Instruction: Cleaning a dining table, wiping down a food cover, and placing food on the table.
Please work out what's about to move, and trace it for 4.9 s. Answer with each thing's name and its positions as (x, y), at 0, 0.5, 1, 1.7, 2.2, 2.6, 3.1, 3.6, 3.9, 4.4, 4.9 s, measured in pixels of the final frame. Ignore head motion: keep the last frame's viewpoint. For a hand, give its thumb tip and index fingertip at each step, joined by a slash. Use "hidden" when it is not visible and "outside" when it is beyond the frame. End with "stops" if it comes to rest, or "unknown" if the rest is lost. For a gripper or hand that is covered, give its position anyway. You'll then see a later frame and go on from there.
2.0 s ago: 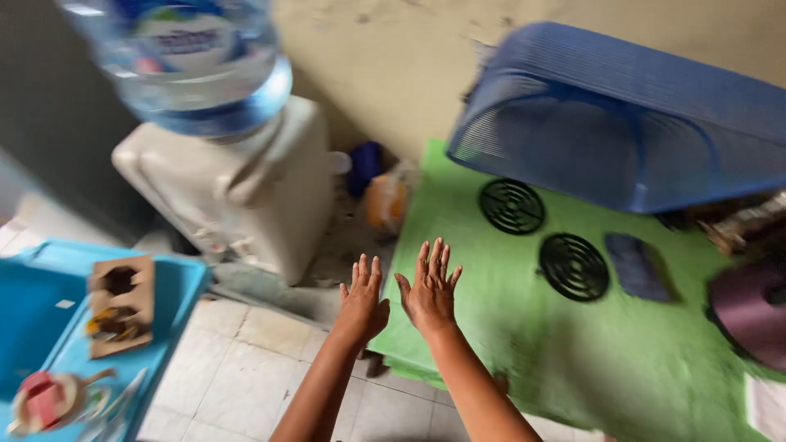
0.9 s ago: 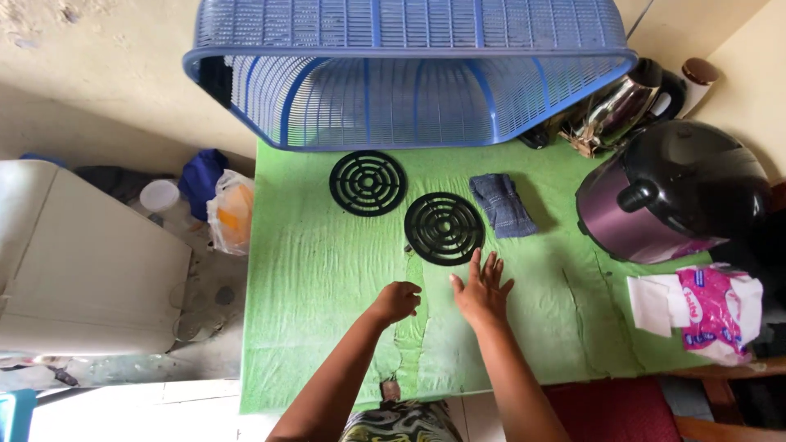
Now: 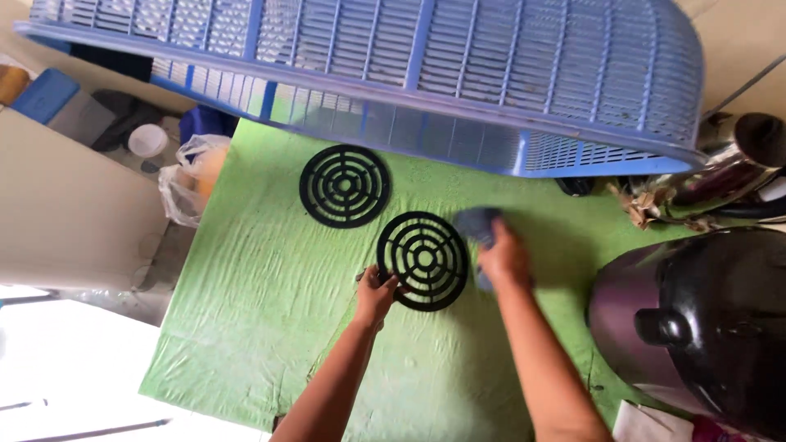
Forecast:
round black trivet: (422, 260) (345, 254) (241, 329) (194, 399) outside (176, 422) (219, 371) (354, 306) (426, 266) (457, 246) (450, 232)
dark blue cloth: (484, 241) (471, 247) (376, 380) (244, 365) outside outside outside (372, 367) (455, 282) (476, 246) (464, 237)
left hand: (397, 274)/(393, 268) (321, 282)/(313, 279) (226, 360)/(217, 359) (166, 430)/(147, 402) outside outside/(128, 404) (181, 418)/(181, 375) (317, 324)/(316, 298) (397, 269)/(396, 251) (404, 260)/(401, 259) (314, 209)/(300, 213)
right hand: (482, 246)/(497, 218) (458, 260)/(472, 225) (366, 394)/(375, 358) (244, 378)/(253, 338) outside/(202, 431) outside/(205, 417) outside/(171, 441) (369, 377)/(374, 331) (452, 293)/(466, 254) (478, 262)/(478, 226) (467, 252)/(469, 217)

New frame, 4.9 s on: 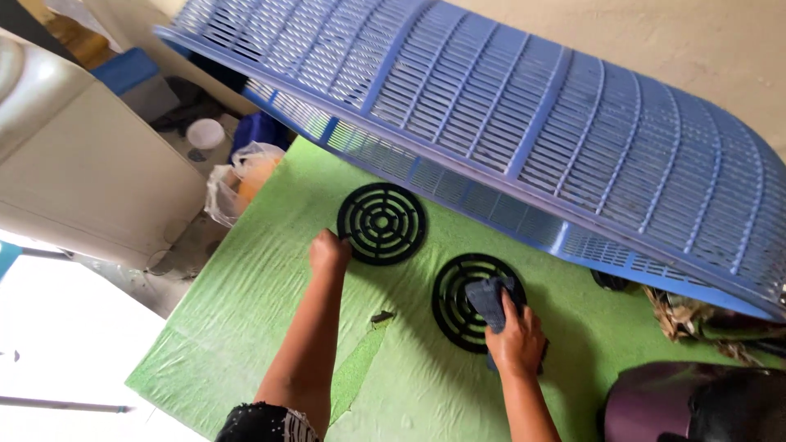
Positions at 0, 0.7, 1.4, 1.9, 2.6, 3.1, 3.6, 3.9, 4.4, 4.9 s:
round black trivet: (382, 223) (377, 229) (309, 266) (122, 334) outside outside outside outside outside outside
dark blue cloth: (494, 307) (412, 229) (330, 290) (265, 379) outside (39, 436) (61, 441) outside outside outside
left hand: (348, 240)/(332, 239) (351, 242)/(335, 238) (288, 285)/(282, 266) (113, 369)/(110, 348) outside/(85, 415) outside outside outside/(81, 441) outside outside/(70, 420)
right hand: (493, 324)/(503, 289) (412, 238)/(422, 200) (338, 312)/(328, 269) (249, 388)/(262, 347) outside outside/(18, 404) outside/(43, 429) outside outside/(166, 428) outside

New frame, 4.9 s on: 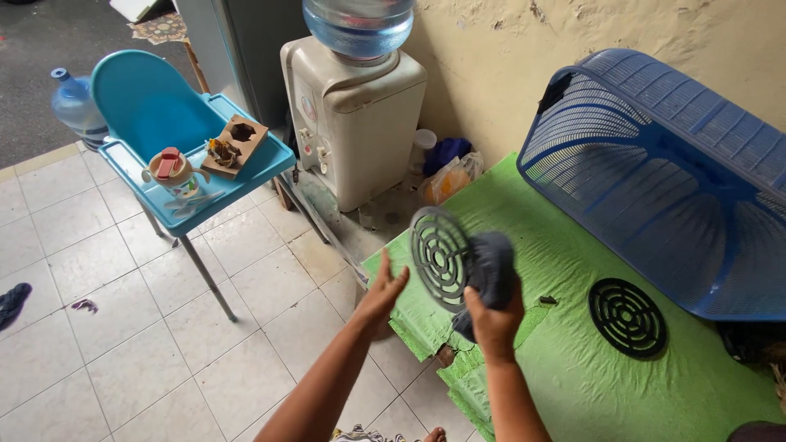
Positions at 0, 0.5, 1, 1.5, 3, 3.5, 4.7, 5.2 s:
round black trivet: (441, 259) (447, 277) (396, 245) (434, 312) (452, 224) (445, 218) (389, 214) (386, 227)
dark blue cloth: (488, 279) (480, 250) (487, 303) (479, 269) (596, 245) (521, 210) (563, 230) (377, 321)
left hand: (402, 265)/(379, 249) (404, 271)/(422, 255) (341, 246)/(363, 227) (412, 270)/(425, 267) (419, 225)/(422, 221) (415, 222)/(415, 220) (356, 228)/(357, 223) (347, 241)/(348, 237)
right hand: (473, 288)/(494, 267) (472, 273)/(493, 245) (475, 308)/(483, 295) (479, 290)/(473, 250) (582, 243)/(603, 236) (511, 225)/(517, 202) (545, 234)/(561, 216) (375, 343)/(367, 312)

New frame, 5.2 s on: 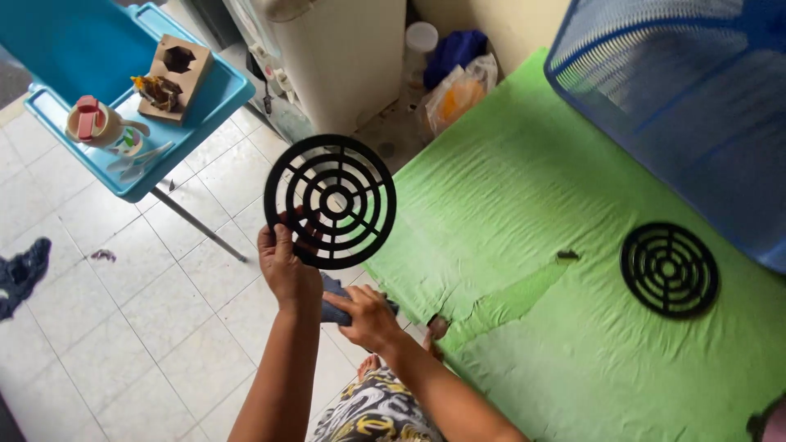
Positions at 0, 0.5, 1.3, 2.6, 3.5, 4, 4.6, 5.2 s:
round black trivet: (332, 201) (325, 233) (533, 292) (693, 256) (618, 185) (580, 192) (579, 200) (581, 202)
dark blue cloth: (341, 303) (546, 346) (588, 379) (624, 334) (623, 297) (577, 252) (600, 313) (586, 313)
left hand: (277, 229)/(281, 222) (270, 248)/(276, 242) (485, 267)/(489, 266) (614, 253)/(609, 236) (545, 162)/(559, 159) (535, 186)/(543, 184) (562, 252)/(579, 229) (543, 236)/(557, 205)
right hand: (340, 327)/(328, 296) (524, 358)/(553, 338) (574, 380)/(613, 369) (653, 317)/(639, 292) (665, 275)/(643, 247) (573, 264)/(601, 241) (596, 315)/(620, 301) (639, 274)/(660, 267)

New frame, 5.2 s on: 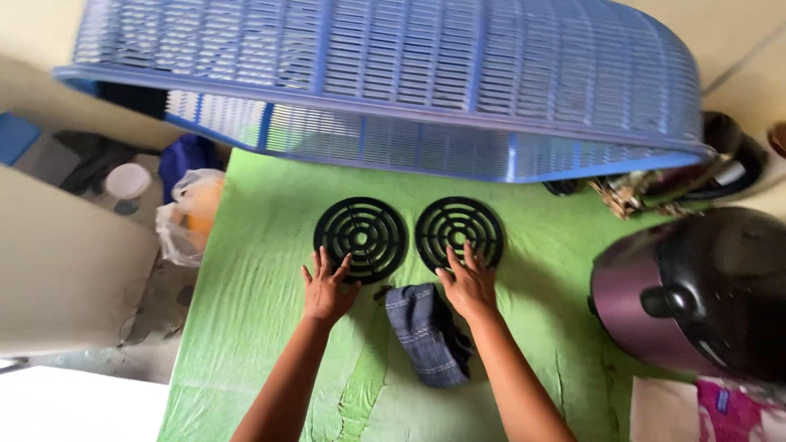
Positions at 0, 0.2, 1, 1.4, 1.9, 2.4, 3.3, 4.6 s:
round black trivet: (459, 238) (474, 244) (490, 259) (490, 259) (490, 259) (465, 243) (472, 240) (472, 240)
round black trivet: (361, 239) (378, 238) (384, 243) (384, 243) (384, 243) (371, 234) stops
dark blue cloth: (427, 334) (427, 334) (427, 334) (427, 334) (427, 334) (427, 334) (339, 241) (290, 307)
blue plastic mesh food cover: (393, 92) (393, 92) (425, 86) (430, 72) stops
left hand: (359, 286)/(349, 253) (374, 281)/(365, 250) (304, 87)/(274, 34) (282, 22)/(293, 20) (378, 259)/(378, 242) (362, 276)/(357, 250) (335, 300)/(317, 273) (295, 308)/(248, 277)
right hand: (438, 270)/(449, 248) (449, 275)/(462, 250) (728, 141)/(709, 112) (764, 80)/(713, 57) (478, 272)/(479, 254) (446, 272)/(452, 250) (340, 259)/(331, 221) (354, 261)/(343, 244)

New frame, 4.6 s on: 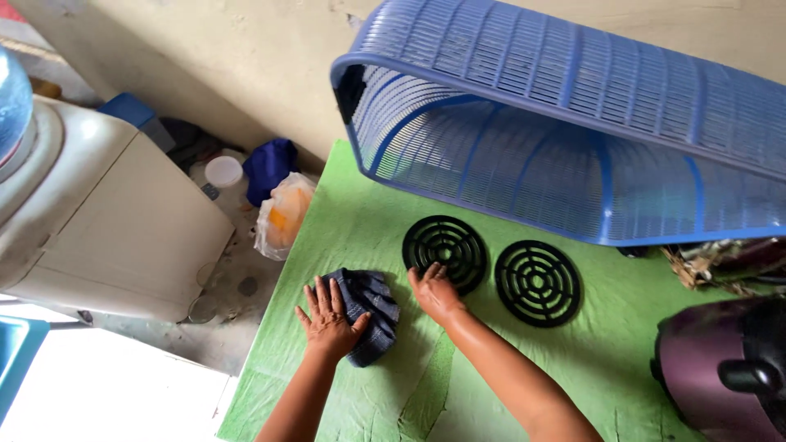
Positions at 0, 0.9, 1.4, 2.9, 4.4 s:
dark blue cloth: (366, 314) (367, 316) (360, 229) (474, 358) outside
left hand: (370, 316)/(332, 279) (365, 313)/(334, 281) (323, 345)/(312, 316) (428, 393)/(413, 361) outside/(593, 430)
right hand: (425, 281)/(417, 264) (404, 299)/(420, 270) (353, 251)/(352, 216) (472, 383)/(465, 349) outside

